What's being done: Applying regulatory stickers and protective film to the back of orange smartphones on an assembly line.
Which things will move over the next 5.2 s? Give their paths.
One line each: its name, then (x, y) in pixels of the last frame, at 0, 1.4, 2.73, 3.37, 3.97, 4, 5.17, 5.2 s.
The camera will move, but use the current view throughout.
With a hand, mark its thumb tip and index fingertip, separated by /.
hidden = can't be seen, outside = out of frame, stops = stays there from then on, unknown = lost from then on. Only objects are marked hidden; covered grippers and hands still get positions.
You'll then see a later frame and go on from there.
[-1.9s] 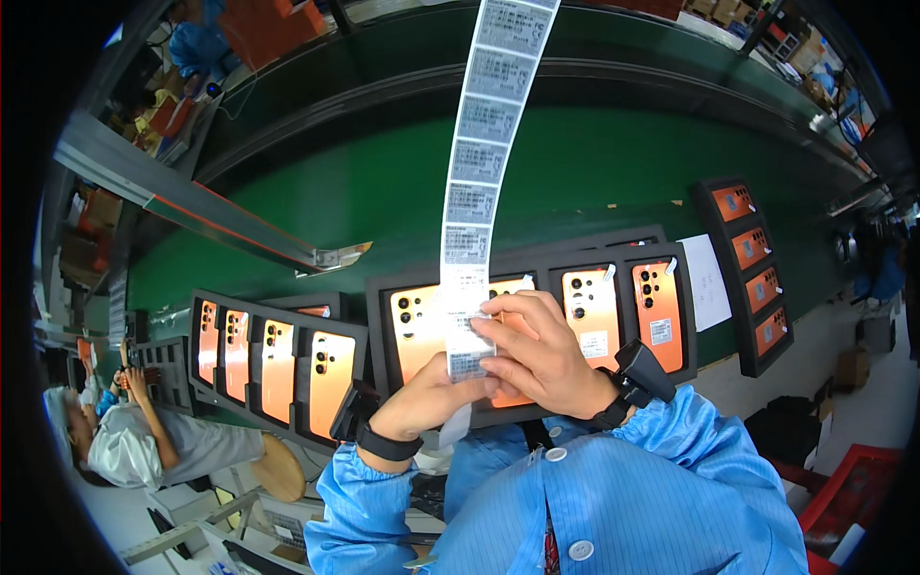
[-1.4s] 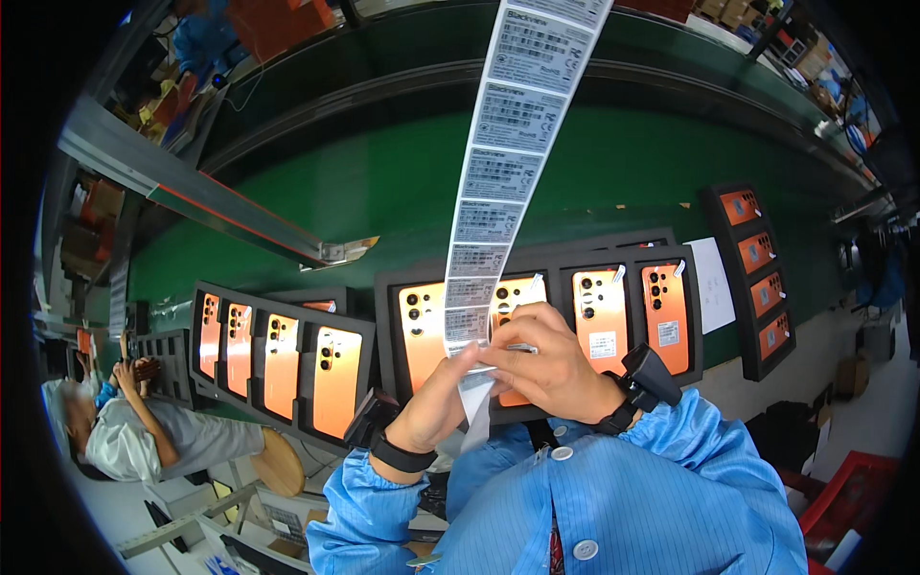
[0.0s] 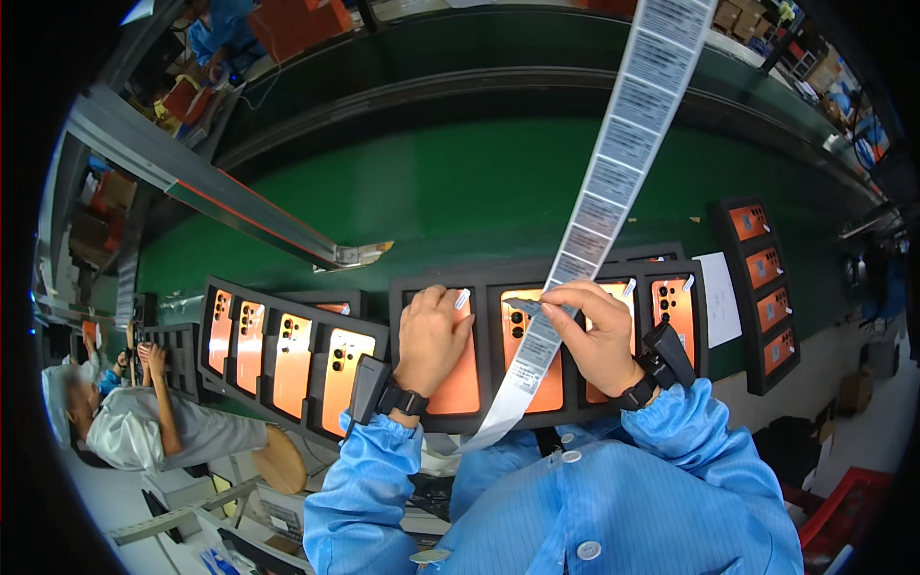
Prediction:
grey regulatory sticker: (523, 305) (475, 290) (491, 283) (488, 286) (461, 326) (455, 335) (445, 373) (445, 373)
clear protective film with pull tab: (454, 367) (454, 367) (454, 366) (452, 363) (435, 391) (438, 396) (449, 435) (450, 435)
left hand: (473, 318)/(457, 297) (451, 329)/(449, 317) (458, 312)/(462, 299) (462, 311)/(468, 299) (436, 437)/(442, 418) (437, 445)/(443, 427) (461, 493)/(464, 482) (460, 494)/(464, 481)
right hand: (546, 310)/(546, 296) (487, 289)/(488, 286) (502, 281)/(503, 283) (500, 285)/(499, 286) (473, 318)/(476, 316) (465, 329)/(469, 326) (445, 366)/(452, 360) (446, 366)/(452, 361)

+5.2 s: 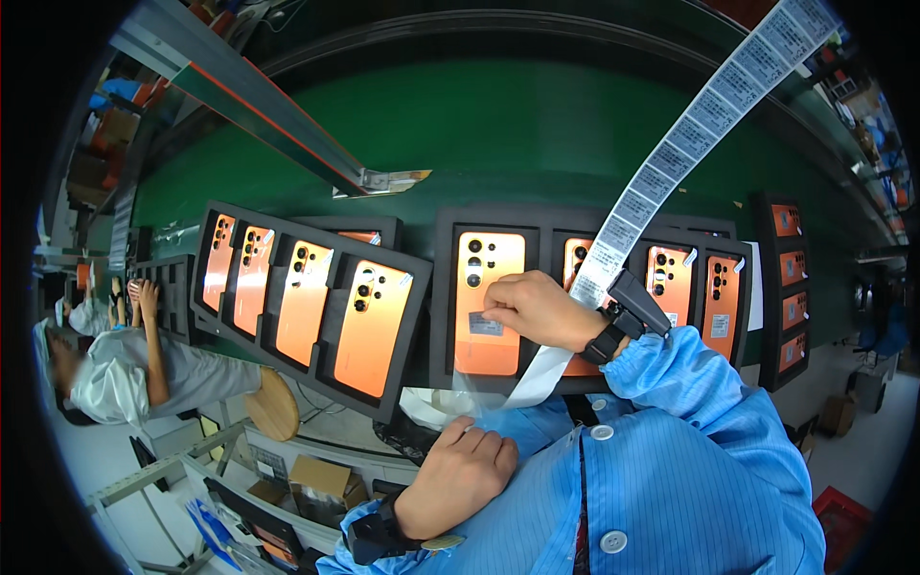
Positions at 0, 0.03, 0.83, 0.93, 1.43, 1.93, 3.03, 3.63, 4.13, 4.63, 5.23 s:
long white strip of regulatory stickers: (651, 187) (651, 187) (651, 187) (651, 187) (651, 187) (651, 187) (561, 111) outside (743, 44) (660, 19) (663, 53)
black foam tray with four orange phones: (618, 303) (618, 303) (618, 303) (618, 303) (618, 303) (618, 303) (617, 306) (604, 309) (786, 252) (780, 275) (773, 294)
grey regulatory sticker: (486, 323) (486, 324) (486, 324) (486, 325) (485, 322) (492, 319) (480, 308) (469, 316) (742, 127) (763, 196) (768, 213)
clear protective film with pull tab: (482, 394) (481, 394) (481, 393) (481, 393) (480, 393) (487, 375) hidden hidden hidden hidden hidden
left hand: (496, 463)/(500, 451) (495, 464)/(500, 450) (495, 463)/(500, 448) (495, 462)/(500, 447) (494, 458)/(496, 448) (498, 442)/(509, 425) (454, 352)/(459, 335) (409, 328)/(404, 322) (627, 340)/(608, 341) (558, 340)/(548, 333) (606, 352)/(607, 345)
right hand: (487, 315)/(494, 310) (487, 316)/(494, 310) (489, 318)/(498, 314) (489, 319)/(499, 315) (491, 338)/(493, 306) (492, 302)/(472, 249) (725, 304)/(747, 281) (723, 335)/(721, 313) (815, 381)/(818, 364) (791, 372)/(793, 365) (777, 384)/(778, 381)

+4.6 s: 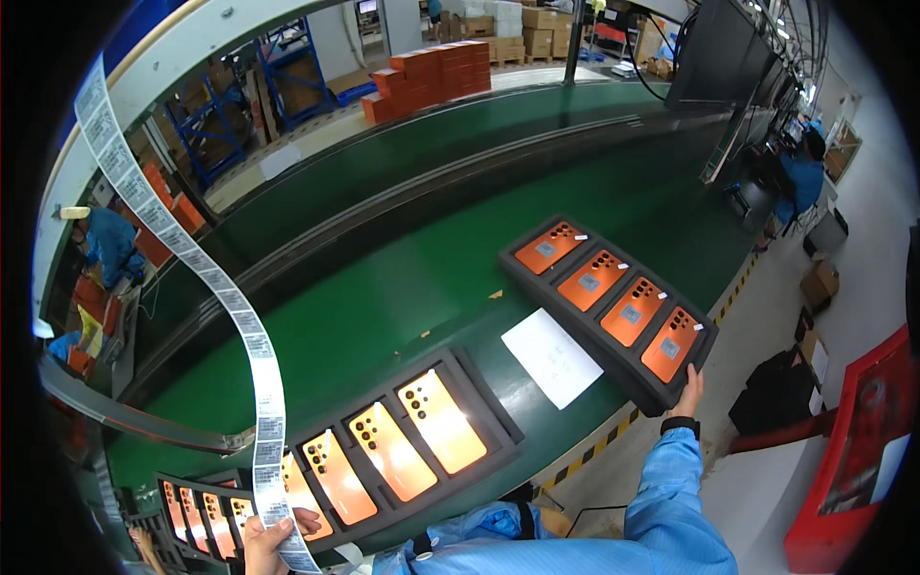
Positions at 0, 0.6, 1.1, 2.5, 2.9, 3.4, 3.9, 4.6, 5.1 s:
long white strip of regulatory stickers: (230, 298) (259, 304) (283, 311) (233, 353) (246, 355) (319, 259) (313, 340) (320, 353) (314, 516)
black foam tray with four orange phones: (614, 296) (630, 311) (618, 309) stops
grey regulatory sticker: (545, 249) (570, 252) (558, 254) stops
grey regulatory sticker: hidden hidden (371, 526) (346, 512) (384, 485) (473, 407) (496, 390) (494, 382) (448, 439)
clear protective film with pull tab: (441, 421) (441, 421) (441, 421) (441, 421) (441, 421) (453, 432) (451, 442) (456, 442) (470, 501)
left hand: (283, 520)/(295, 517) (338, 518)/(349, 512) (374, 505)/(389, 494) (338, 479)/(361, 467) (355, 458)/(373, 450) (434, 403)/(435, 399) (426, 395)/(427, 385) (436, 454)/(440, 438) (497, 548)/(496, 540)
right hand: (689, 365)/(691, 354) (691, 381)/(694, 374) (504, 423)/(498, 408) (379, 520)/(368, 513) (407, 493)/(400, 482) (490, 411)/(493, 408) (504, 408)/(505, 398) (512, 386)/(513, 380) (453, 438)/(457, 431)

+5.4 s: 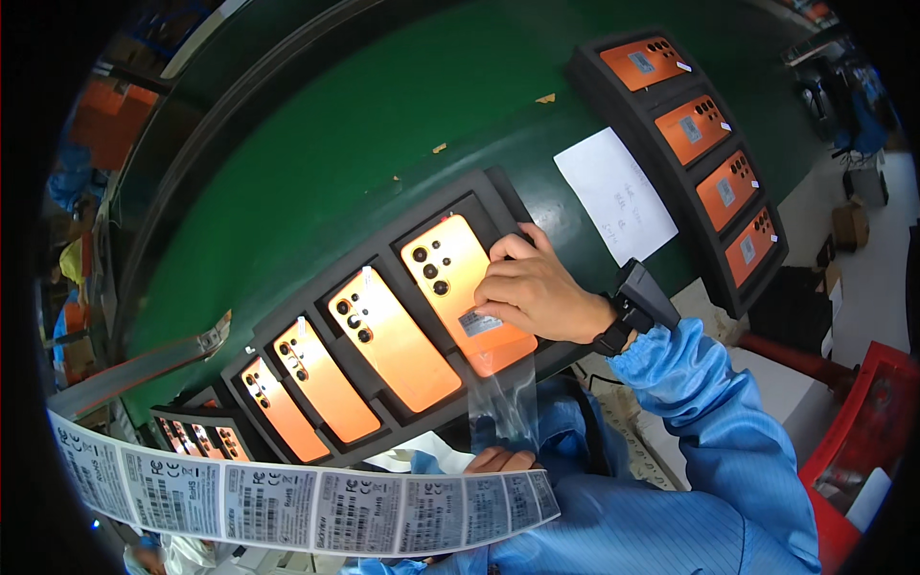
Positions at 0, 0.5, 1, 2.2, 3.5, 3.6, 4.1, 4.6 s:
long white strip of regulatory stickers: (316, 510) (316, 517) (316, 516) (313, 512) (256, 354) (272, 296) (239, 179) (203, 213)
clear protective film with pull tab: (503, 407) (503, 405) (502, 406) (506, 405) (507, 391) (513, 354) hidden hidden
left hand: (543, 474)/(540, 463) (546, 475)/(540, 464) (550, 475)/(542, 464) (478, 448)/(495, 456) (523, 482)/(524, 451) (482, 431)/(495, 399) (363, 381)/(391, 367) (348, 447)/(364, 427)
right hand: (482, 313)/(488, 304) (482, 308)/(492, 305) (482, 310)/(490, 302) (480, 309)/(486, 305) (463, 286)/(438, 245) (492, 237)/(483, 203) (496, 384)/(491, 359) (539, 341)/(511, 338)

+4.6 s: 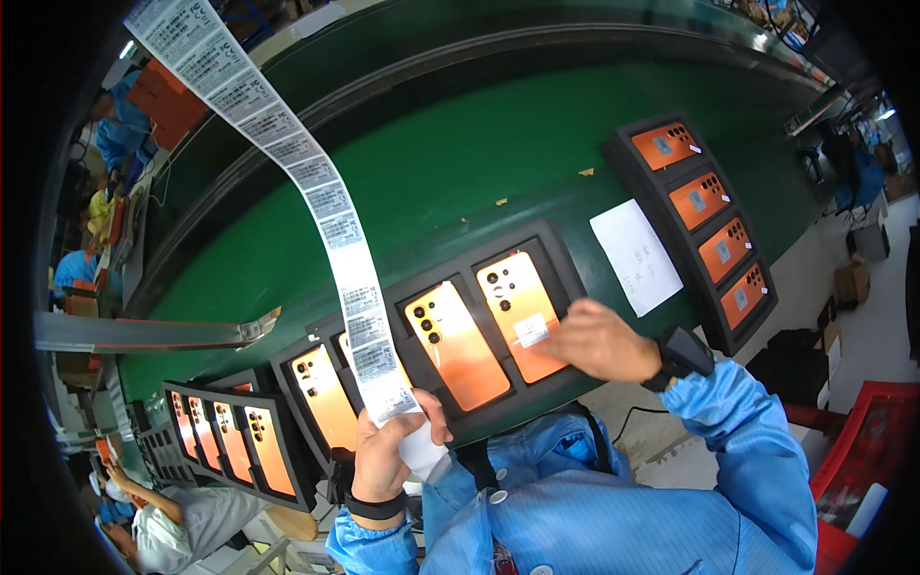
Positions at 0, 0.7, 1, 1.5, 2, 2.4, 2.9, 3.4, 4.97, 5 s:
long white strip of regulatory stickers: (329, 201) (330, 230) (331, 246) (310, 244) (254, 268) (407, 197) (407, 201) (420, 204) (428, 268) (409, 280)
grey regulatory sticker: (392, 404) (427, 416) (424, 424) (419, 425) (447, 392) (515, 314) (538, 306) (561, 266) (520, 307) (510, 318)
clear protective film with pull tab: (457, 346) (457, 346) (457, 346) (457, 346) (457, 346) (469, 360) (471, 360) (469, 362) (482, 388) (483, 390)
left hand: (415, 421)/(434, 404) (450, 429)/(468, 420) (447, 431)/(460, 424) (398, 397)/(428, 379) (352, 350)/(382, 326) (448, 313)/(454, 300) (455, 301)/(452, 295) (465, 354)/(464, 344) (505, 413)/(501, 396) (511, 434)/(507, 413)
right hand: (570, 359)/(548, 355) (448, 419)/(421, 388) (444, 426)/(420, 409) (442, 419)/(420, 404) (459, 400)/(451, 389) (537, 319)/(536, 305) (558, 309)/(560, 300) (579, 272)/(579, 262) (531, 300)/(529, 294) (520, 311)/(518, 304)

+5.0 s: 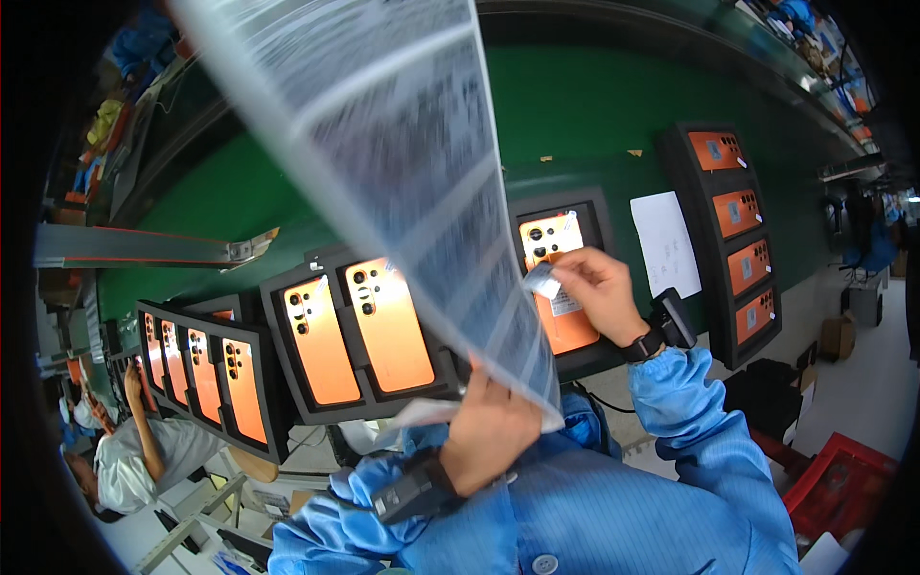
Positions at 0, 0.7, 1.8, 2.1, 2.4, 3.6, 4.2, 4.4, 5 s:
long white strip of regulatory stickers: (438, 216) (733, 225) (735, 227) (704, 220) (678, 213) (411, 193) (361, 214) (336, 217) (420, 179)
grey regulatory sticker: (542, 280) (497, 320) (496, 320) (495, 321) (495, 319) hidden (486, 320) stops
grey regulatory sticker: hidden hidden hidden hidden hidden (422, 368) (389, 381) (384, 378) (475, 259)
clear protective film with pull tab: (497, 353) (510, 390) (509, 390) (508, 390) (506, 391) hidden hidden hidden hidden
left hand: (522, 407)/(521, 383) (566, 447)/(556, 444) (565, 447)/(558, 445) (565, 444)/(556, 442) (561, 445)/(551, 443) (435, 384)/(459, 379) (373, 347)/(404, 336) (366, 337)/(393, 325) (377, 279)/(394, 261)
right hand: (554, 275)/(553, 267) (501, 313)/(504, 306) (496, 332)/(489, 292) (496, 346)/(480, 294) (500, 332)/(476, 280) (435, 373)/(418, 325) (409, 376)/(387, 362) (407, 367)/(386, 352) (492, 271)/(490, 250)

